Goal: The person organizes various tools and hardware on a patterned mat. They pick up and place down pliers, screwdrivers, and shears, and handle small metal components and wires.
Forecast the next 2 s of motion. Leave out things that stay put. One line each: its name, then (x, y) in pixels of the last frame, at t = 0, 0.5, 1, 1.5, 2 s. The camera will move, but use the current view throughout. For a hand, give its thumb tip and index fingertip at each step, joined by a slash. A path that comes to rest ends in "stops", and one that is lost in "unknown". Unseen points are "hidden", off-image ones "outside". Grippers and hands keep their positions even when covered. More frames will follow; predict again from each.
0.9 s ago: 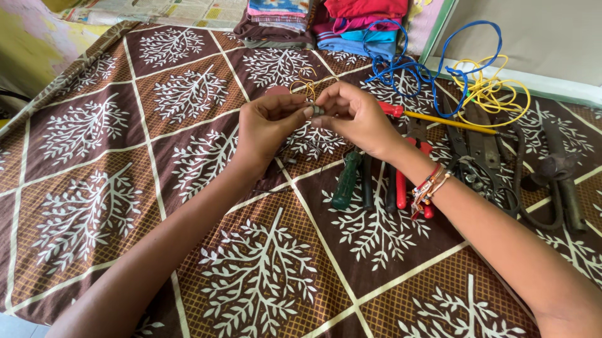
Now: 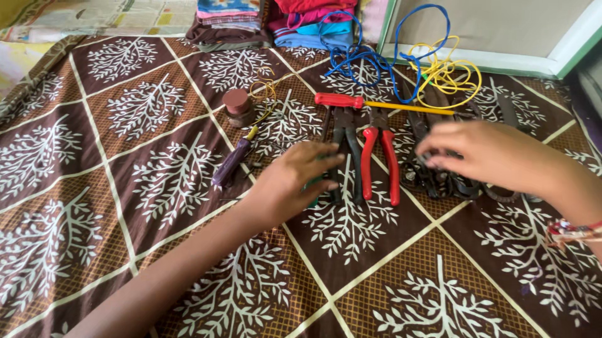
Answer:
small metal component: (422, 160) (450, 176) (447, 175) (435, 166) (435, 166)
left hand: (336, 188)/(343, 157) (344, 197)/(346, 177) (342, 194)/(347, 165) (270, 134)/(270, 114) (240, 142)/(243, 121)
right hand: (424, 168)/(419, 155) (454, 182)/(447, 171) (448, 177)/(436, 163) (356, 115)/(350, 92) (259, 163)/(270, 153)

